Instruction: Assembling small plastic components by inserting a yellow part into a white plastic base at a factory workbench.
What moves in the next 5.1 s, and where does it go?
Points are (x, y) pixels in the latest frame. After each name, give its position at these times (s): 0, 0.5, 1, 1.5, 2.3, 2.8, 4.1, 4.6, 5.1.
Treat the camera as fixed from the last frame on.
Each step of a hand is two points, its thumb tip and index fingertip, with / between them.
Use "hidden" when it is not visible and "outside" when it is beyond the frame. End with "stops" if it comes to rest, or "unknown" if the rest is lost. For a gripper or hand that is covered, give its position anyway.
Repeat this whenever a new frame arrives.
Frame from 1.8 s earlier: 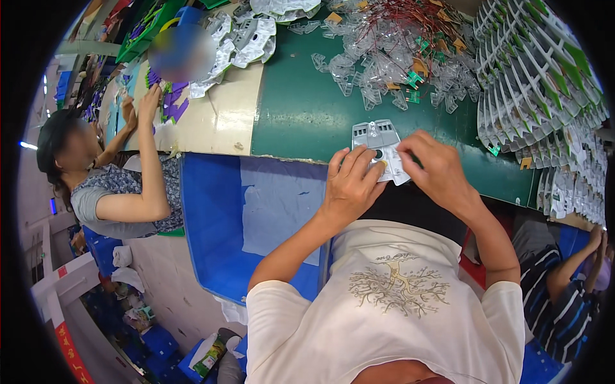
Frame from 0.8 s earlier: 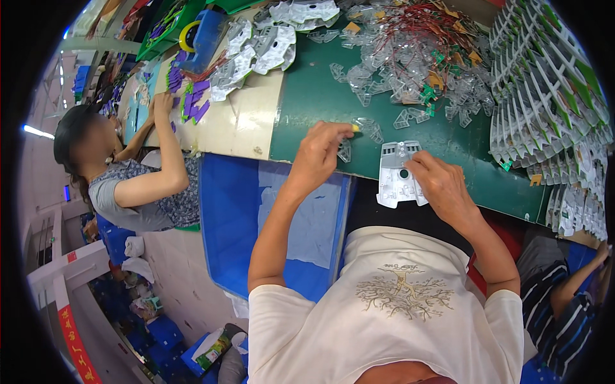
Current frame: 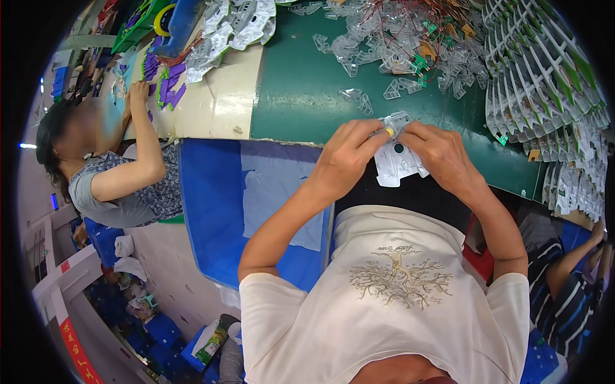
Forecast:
white and grey plastic base: (398, 152) (398, 152) (399, 151) (403, 151) (398, 152) (450, 169) hidden hidden hidden
red wire with green circuit board: hidden hidden hidden (426, 146) (396, 167) (447, 190) hidden hidden hidden
red wire with green circuit board: hidden hidden hidden hidden hidden hidden hidden (415, 53) (430, 85)
left hand: (372, 146)/(386, 134) (389, 150)/(394, 137) (388, 147)/(399, 120) (389, 147)/(411, 118) (383, 140)/(404, 110) (365, 130)/(375, 102) (407, 140)/(406, 134) (407, 141)/(406, 137) (382, 119)/(382, 102)
right hand: (416, 149)/(404, 138) (410, 141)/(413, 136) (419, 146)/(420, 142) (437, 149)/(432, 147) (422, 174)/(420, 162) (480, 188)/(485, 180) (403, 51)/(407, 45) (416, 46)/(416, 45) (445, 102)/(445, 100)

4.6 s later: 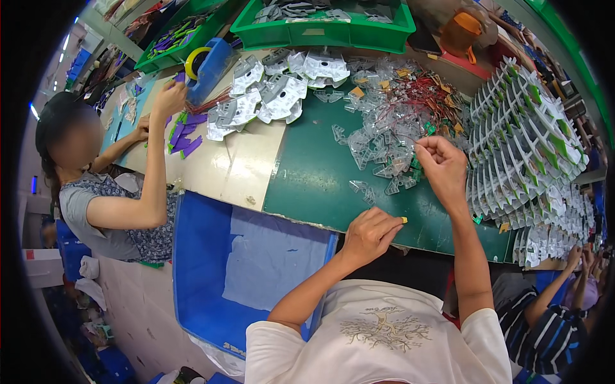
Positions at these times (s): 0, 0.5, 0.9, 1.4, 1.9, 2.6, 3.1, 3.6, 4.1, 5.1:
white and grey plastic base: (232, 115) (232, 115) (232, 115) (232, 115) (232, 115) (228, 118) (394, 232) (391, 237) (395, 228) (400, 231)
red wire with green circuit board: (415, 154) (422, 182) (414, 211) (403, 208) (398, 222) (415, 220) (419, 226) hidden hidden hidden
small clear plastic piece: (363, 190) (363, 190) (363, 190) (363, 190) (363, 190) (363, 190) (363, 190) (363, 190) (364, 207) (401, 206)
left hand: (399, 227)/(399, 223) (383, 209)/(383, 194) (391, 200)/(392, 190) (400, 213)/(397, 203) (396, 227)/(394, 217) (242, 120)/(244, 106) (380, 259)/(386, 255) (358, 210)/(366, 203) (346, 225)/(363, 212) (393, 229)/(400, 215)
right hand: (417, 148)/(417, 146) (435, 197)/(436, 195) (436, 230)/(438, 227) (409, 218)/(409, 211) (402, 228)/(399, 223) (418, 224)/(419, 223) (426, 231)/(427, 227) (406, 239)/(403, 233) (413, 234)/(408, 222) (411, 235)/(419, 223)

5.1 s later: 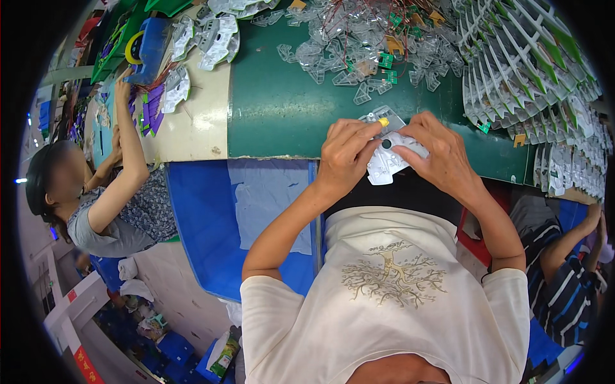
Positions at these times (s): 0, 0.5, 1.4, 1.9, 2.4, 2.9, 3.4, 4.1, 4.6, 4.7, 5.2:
white and grey plastic base: (388, 146) (389, 147) (384, 154) (558, 171) (550, 165) (545, 131) hidden hidden hidden hidden hidden
red wire with green circuit board: hidden (429, 176) (384, 166) (555, 174) (545, 164) (540, 125) hidden hidden hidden hidden hidden
red wire with green circuit board: hidden hidden hidden hidden hidden hidden hidden hidden (377, 44) (379, 71) (394, 110)
short stack of white plastic bases: hidden hidden (547, 170) (547, 170) (547, 170) (547, 145) hidden hidden hidden hidden hidden
left hand: (377, 144)/(380, 127) (377, 146)/(398, 116) (359, 135)/(371, 118) (353, 125)/(359, 112) (351, 123)/(357, 114) (351, 123)/(357, 117) (365, 117)/(368, 113) (379, 135)/(379, 129) (380, 135)/(380, 128) (372, 129)/(371, 123) (362, 100)/(367, 87)
right hand: (400, 150)/(407, 134) (424, 154)/(415, 144) (423, 162)/(424, 152) (567, 199)/(569, 195) (549, 201)/(546, 194) (538, 154)/(534, 148) (504, 167)/(500, 157) (340, 48)/(345, 45) (376, 58)/(373, 59) (381, 81)/(380, 81) (417, 123)/(414, 120)

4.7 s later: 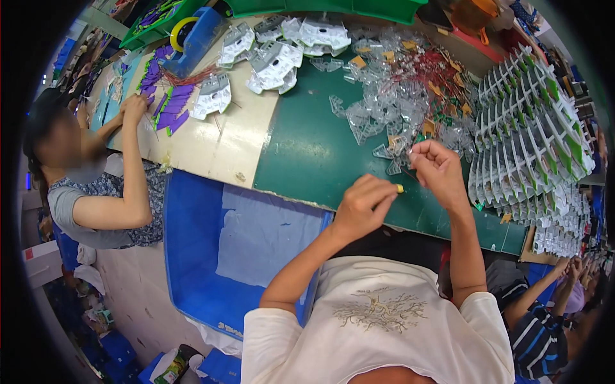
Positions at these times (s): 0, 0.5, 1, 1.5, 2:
red wire with green circuit board: (412, 147) (420, 186) (423, 188) (414, 195) (426, 174)
left hand: (393, 195)/(394, 190) (400, 173)/(403, 160) (417, 190)/(417, 177) (408, 202)/(410, 185) (317, 141)/(306, 110)
right hand: (412, 156)/(409, 155) (434, 199)/(432, 196) (426, 198)/(426, 188) (415, 202)/(414, 197) (427, 181)/(427, 178)

